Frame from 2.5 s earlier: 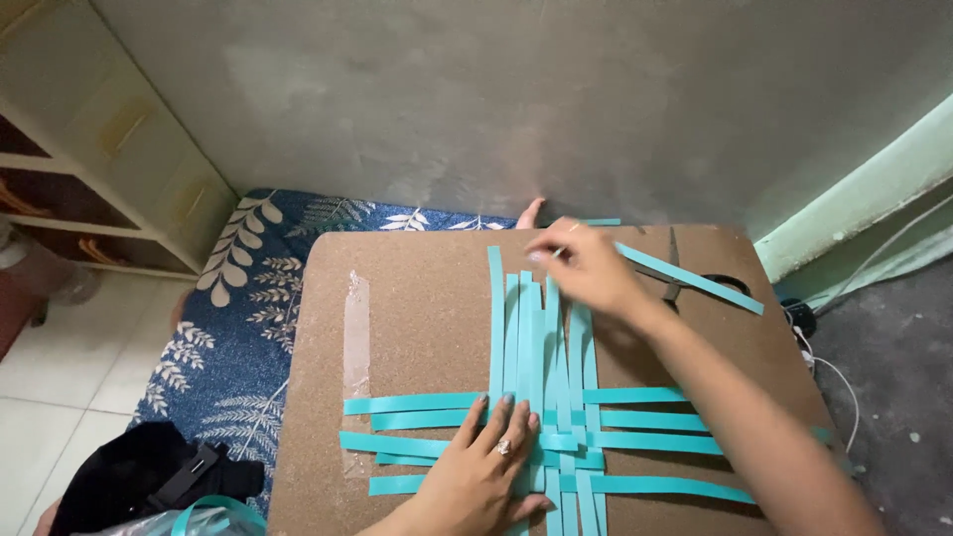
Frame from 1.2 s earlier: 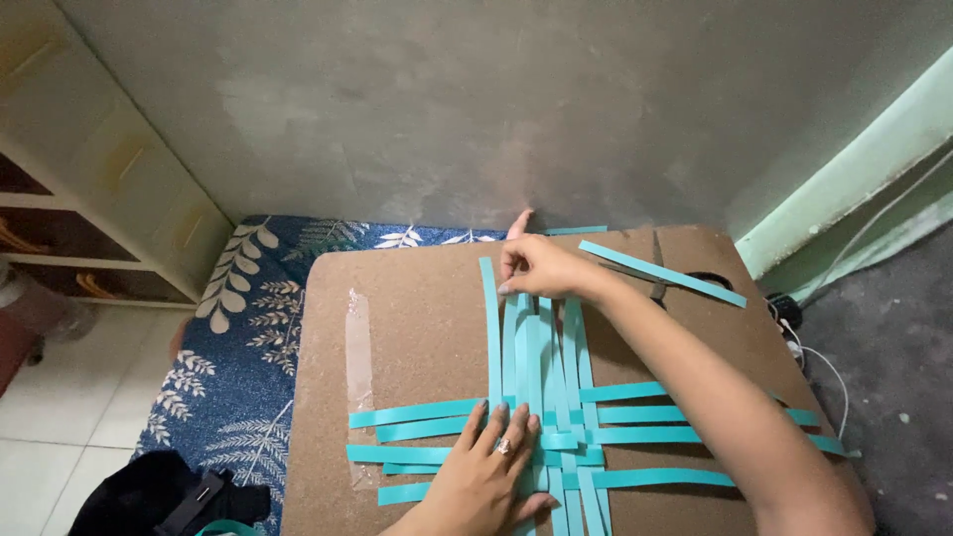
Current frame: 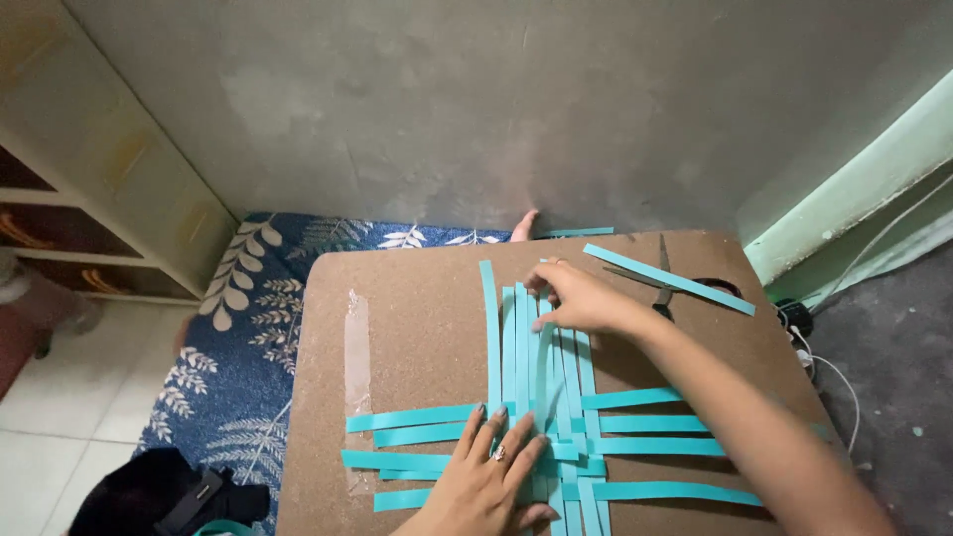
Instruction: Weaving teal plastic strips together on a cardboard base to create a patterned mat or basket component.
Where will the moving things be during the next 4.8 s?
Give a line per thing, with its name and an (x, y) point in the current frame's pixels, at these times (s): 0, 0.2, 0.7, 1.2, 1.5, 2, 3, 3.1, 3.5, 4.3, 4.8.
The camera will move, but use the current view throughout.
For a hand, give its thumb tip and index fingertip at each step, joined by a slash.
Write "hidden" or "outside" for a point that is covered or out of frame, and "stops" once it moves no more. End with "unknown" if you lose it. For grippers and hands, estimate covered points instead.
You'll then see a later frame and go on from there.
left hand: (556, 511)/(546, 441) (555, 510)/(548, 437) (556, 516)/(533, 429) (534, 509)/(515, 468) (556, 519)/(520, 444) (547, 507)/(529, 432) (555, 520)/(522, 407) (556, 519)/(530, 406) (567, 511)/(540, 432) (563, 502)/(541, 422) (559, 505)/(534, 419)
right hand: (533, 333)/(528, 292) (527, 344)/(528, 294) (555, 353)/(560, 351) (570, 519)/(536, 500) (577, 400)/(563, 396) (561, 473)/(527, 441) (570, 470)/(561, 455) (582, 456)/(568, 452) (582, 421)/(599, 407) (541, 412)/(547, 406) (526, 404)/(540, 409)

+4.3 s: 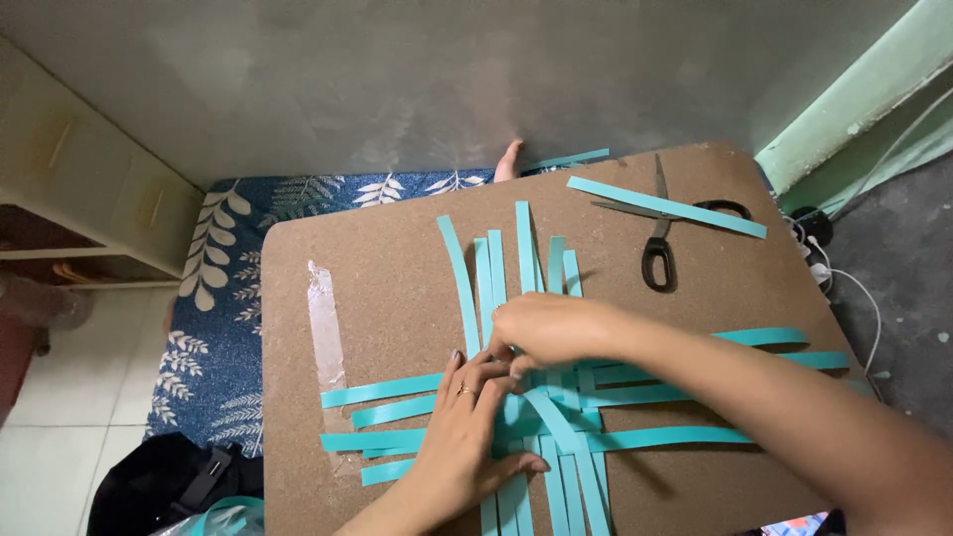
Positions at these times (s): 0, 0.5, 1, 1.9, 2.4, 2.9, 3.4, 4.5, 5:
left hand: (549, 468)/(520, 387) (545, 470)/(513, 383) (544, 461)/(511, 389) (535, 472)/(504, 419) (509, 443)/(502, 430) (512, 447)/(502, 428) (515, 445)/(502, 430) (509, 441)/(497, 428) (509, 451)/(492, 431)
right hand: (523, 374)/(528, 367) (503, 369)/(519, 373) (518, 371)/(525, 374) (558, 422)/(553, 416) (552, 415)/(533, 396) (535, 393)/(528, 345) (533, 361)/(546, 366) (563, 423)/(542, 401) (554, 467)/(535, 437)

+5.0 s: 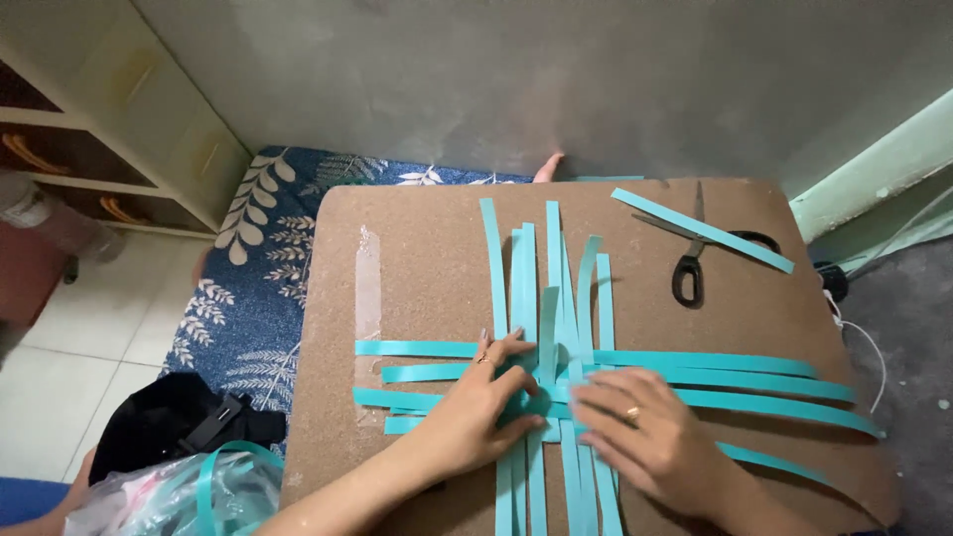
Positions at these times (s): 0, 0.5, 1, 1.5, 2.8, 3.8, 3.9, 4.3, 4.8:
left hand: (541, 421)/(527, 400) (488, 442)/(489, 355) (510, 434)/(515, 351) (517, 446)/(525, 362) (478, 490)/(506, 444) (658, 491)/(658, 357) (655, 482)/(650, 352) (654, 467)/(648, 365) (653, 465)/(638, 389)
right hand: (582, 442)/(569, 410) (629, 461)/(623, 379) (604, 445)/(589, 380) (587, 454)/(580, 390) outside (654, 439)/(652, 391) (654, 436)/(653, 388) (660, 448)/(654, 412) (667, 463)/(663, 442)

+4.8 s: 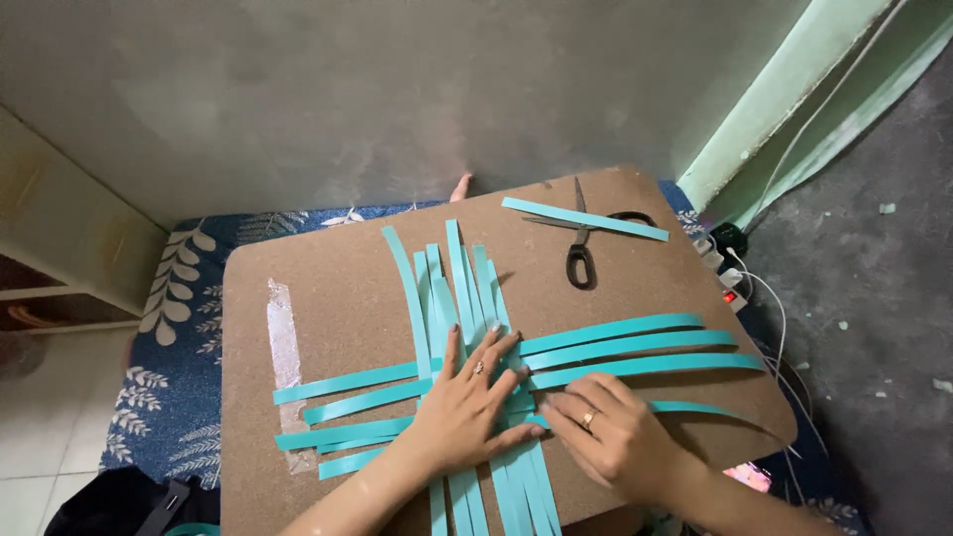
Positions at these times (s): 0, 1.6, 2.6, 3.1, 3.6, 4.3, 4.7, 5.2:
woven teal strip mat: (476, 393) (472, 390) (472, 390) (472, 390) (472, 390) (464, 414) (462, 406) (467, 403)
right hand: (550, 427)/(543, 410) (721, 506)/(765, 511) (748, 506)/(762, 516) outside/(896, 528) (765, 445)/(758, 442) (492, 479)/(490, 472) (381, 465)/(380, 451) (565, 464)/(561, 454)

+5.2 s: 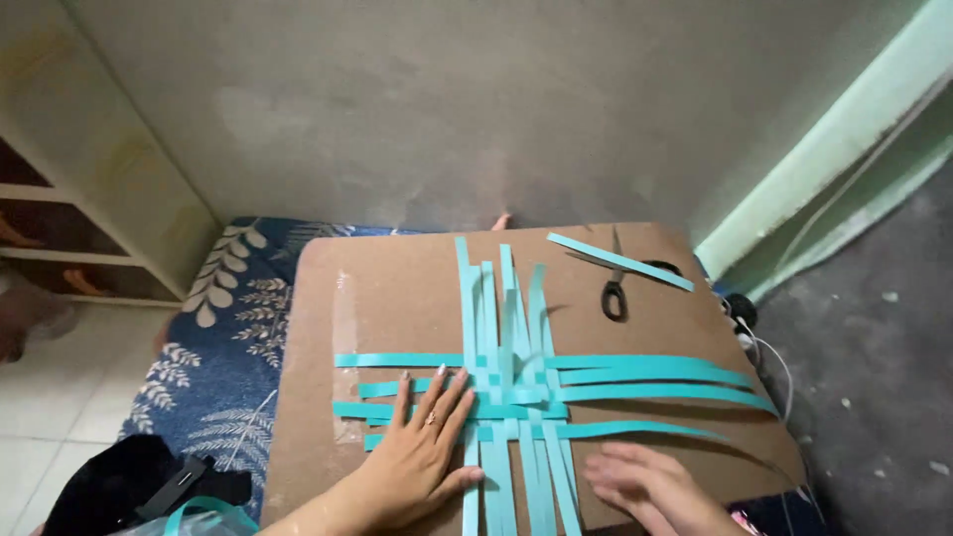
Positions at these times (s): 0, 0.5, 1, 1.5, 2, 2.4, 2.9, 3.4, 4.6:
woven teal strip mat: (514, 398) (517, 385) (515, 388) (515, 367) (488, 266) (510, 238) (505, 354) stops
left hand: (487, 476)/(474, 391) (464, 455)/(479, 390) (474, 464)/(477, 395) (469, 415)/(508, 366) (482, 305)/(490, 256) (529, 271)/(499, 283) (495, 366)/(498, 372) (497, 360)/(501, 372) (490, 356)/(498, 370)
right hand: (602, 457)/(595, 454) (568, 400)/(566, 388) (562, 394)/(570, 397) (557, 366)/(568, 360) (571, 267)/(558, 234) (581, 212)/(563, 188) (568, 409)/(560, 382) (554, 408)/(560, 404) (570, 341)/(557, 306)

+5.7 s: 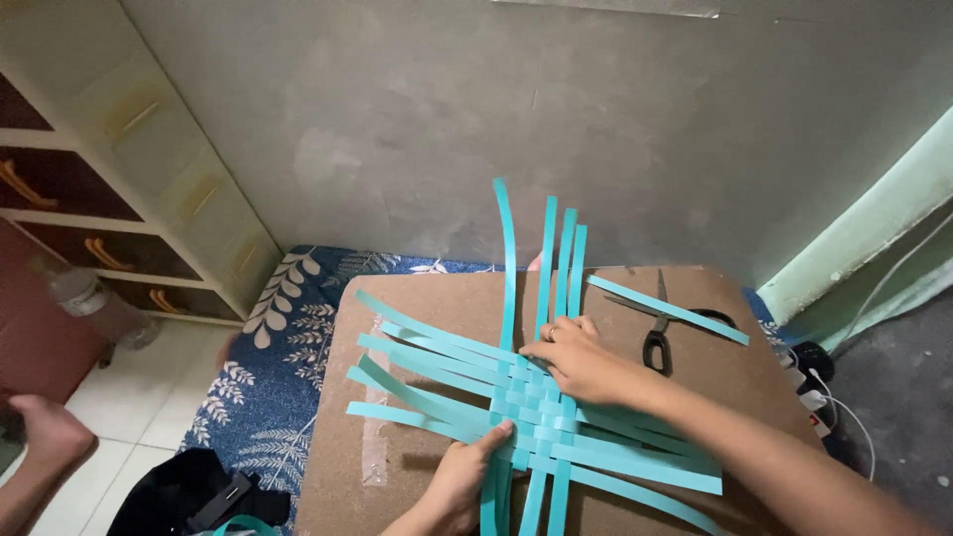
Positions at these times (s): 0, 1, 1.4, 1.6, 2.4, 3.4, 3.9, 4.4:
woven teal strip mat: (536, 409) (625, 372) (557, 438) (568, 446) (549, 428) (543, 447) stops
left hand: (510, 420)/(517, 432) (577, 414)/(636, 402) (533, 491)/(562, 448) (522, 524)/(573, 454) (504, 427)/(493, 369) outside outside outside
right hand: (549, 360)/(521, 354) (749, 457)/(728, 413) (767, 530)/(737, 510) (680, 513)/(646, 487) (576, 466)/(556, 441) outside outside outside

